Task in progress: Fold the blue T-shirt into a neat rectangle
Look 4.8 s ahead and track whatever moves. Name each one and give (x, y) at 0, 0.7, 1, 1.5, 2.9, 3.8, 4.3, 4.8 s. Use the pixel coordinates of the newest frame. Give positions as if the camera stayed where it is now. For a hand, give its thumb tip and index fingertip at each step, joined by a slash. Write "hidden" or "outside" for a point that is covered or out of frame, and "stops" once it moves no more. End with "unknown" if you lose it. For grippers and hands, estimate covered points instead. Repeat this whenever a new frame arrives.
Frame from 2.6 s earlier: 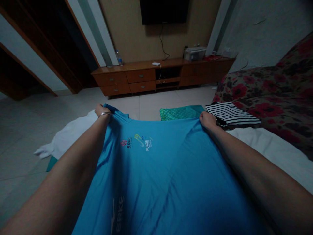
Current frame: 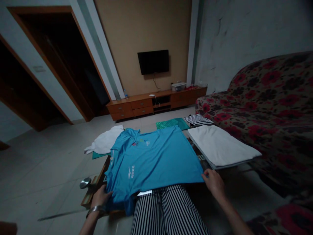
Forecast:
blue T-shirt: (153, 160) (153, 165) (154, 166) (155, 167) (155, 160) (165, 155) (166, 162) (166, 161)
right hand: (204, 174)/(206, 176) (218, 181)/(217, 183) (212, 174)/(212, 180) (213, 176)/(215, 184) (207, 187)/(206, 186) (214, 181)/(214, 183) unknown

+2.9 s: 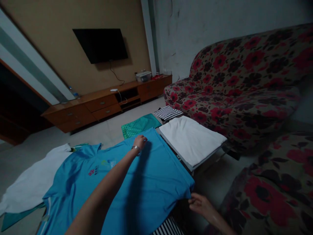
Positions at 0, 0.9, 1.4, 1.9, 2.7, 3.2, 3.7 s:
blue T-shirt: (125, 186) (137, 174) (139, 183) (139, 182) (139, 182) (139, 182) (136, 190)
left hand: (145, 141)/(147, 141) (148, 119)/(148, 120) (155, 127)/(154, 121) (104, 145)/(105, 145) (93, 148)/(92, 148) (93, 148)/(89, 149) (108, 159)/(105, 154)
right hand: (189, 205)/(188, 199) (195, 191)/(195, 192) unknown

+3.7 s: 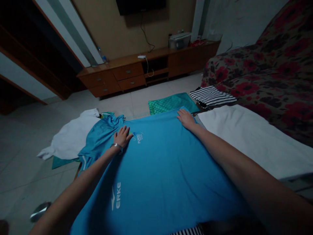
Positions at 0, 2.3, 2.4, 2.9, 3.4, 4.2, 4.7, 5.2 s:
blue T-shirt: (156, 173) (157, 160) (155, 173) (156, 176) (155, 176) (147, 177) (144, 171) (146, 202)
right hand: (178, 117)/(178, 113) (257, 230)/(249, 212) (257, 230)/(249, 212) outside/(248, 213) outside/(250, 215) (251, 226)/(240, 206) (261, 231)/(248, 218) outside

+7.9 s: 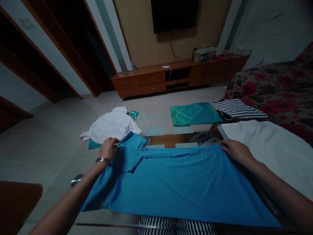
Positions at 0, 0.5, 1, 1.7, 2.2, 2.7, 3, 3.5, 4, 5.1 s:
blue T-shirt: (171, 181) (174, 183) (175, 182) (161, 186) (155, 183) (149, 181) (144, 181) (136, 185) (146, 184) (146, 181)
left hand: (119, 147)/(121, 145) (129, 153)/(133, 153) (138, 137)/(138, 133) (107, 163)/(108, 159) (114, 156)/(114, 153) (113, 155)/(113, 156) (107, 154)/(107, 157) (109, 161)/(108, 160) (109, 166)/(108, 164) (109, 163)/(108, 160)
right hand: (221, 147)/(220, 146) (223, 145)/(222, 145) (221, 143)/(219, 144) (117, 173)/(115, 165) (130, 137)/(129, 137) (128, 134)/(127, 134) (122, 128)/(123, 127) (117, 150)/(118, 150) (130, 142)/(132, 142) (129, 135)/(133, 137)

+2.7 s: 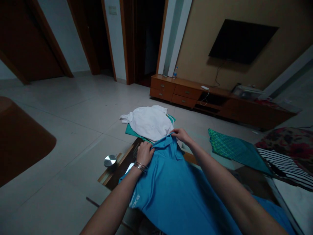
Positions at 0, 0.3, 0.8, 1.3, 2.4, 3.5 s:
left hand: (154, 149)/(153, 150) (151, 146)/(150, 149) (150, 154)/(149, 152) (150, 159)/(149, 157) (150, 156)/(149, 152) (150, 148)/(148, 149)
right hand: (172, 135)/(170, 135) (171, 127)/(170, 127) (172, 149)/(170, 148) (172, 145)/(172, 145) (173, 137)/(175, 141) (178, 134)/(176, 133)

